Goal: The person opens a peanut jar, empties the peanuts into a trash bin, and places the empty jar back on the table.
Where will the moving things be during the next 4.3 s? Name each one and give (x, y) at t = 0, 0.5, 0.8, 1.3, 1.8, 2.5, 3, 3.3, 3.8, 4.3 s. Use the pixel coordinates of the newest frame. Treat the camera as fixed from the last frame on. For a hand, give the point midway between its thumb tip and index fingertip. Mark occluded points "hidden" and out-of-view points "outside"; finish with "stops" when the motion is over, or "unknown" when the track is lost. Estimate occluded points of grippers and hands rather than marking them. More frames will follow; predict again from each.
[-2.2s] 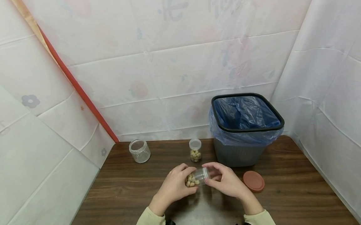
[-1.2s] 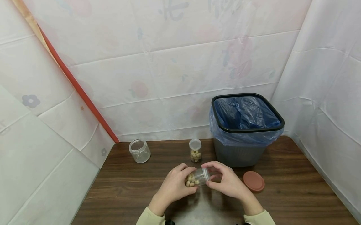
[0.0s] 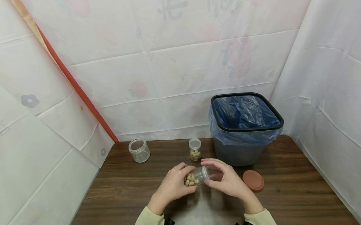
clear round plastic lid: (205, 173) (206, 173) (206, 174) (206, 174) (206, 173) (206, 173) (208, 172) (216, 170) (227, 177) (228, 180)
right hand: (199, 173) (200, 168) (200, 169) (199, 171) (199, 172) (200, 172) (202, 173) (209, 170) (218, 179) (220, 183)

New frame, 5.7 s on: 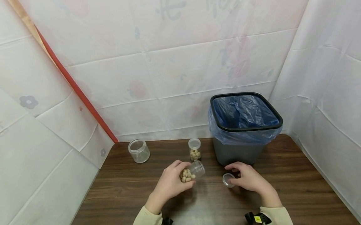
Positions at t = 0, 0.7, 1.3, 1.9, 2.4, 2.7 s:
small clear plastic jar: (192, 172) (192, 171) (184, 161) (182, 139) (189, 120) (201, 110)
left hand: (188, 175) (188, 173) (181, 164) (179, 141) (184, 121) (194, 111)
right hand: (222, 176) (248, 164) (283, 118) (267, 107) stops

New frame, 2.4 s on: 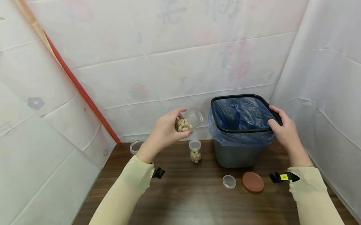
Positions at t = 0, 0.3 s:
small clear plastic jar: (189, 121) (200, 111)
left hand: (184, 122) (193, 112)

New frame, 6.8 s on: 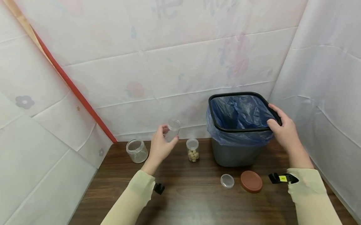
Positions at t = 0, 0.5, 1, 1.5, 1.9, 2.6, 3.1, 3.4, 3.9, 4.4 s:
small clear plastic jar: (172, 131) (167, 145) (166, 149) stops
left hand: (168, 132) (164, 146) (162, 148) (162, 149) (162, 149) (161, 152) (172, 163) (181, 156) (188, 151) (189, 149)

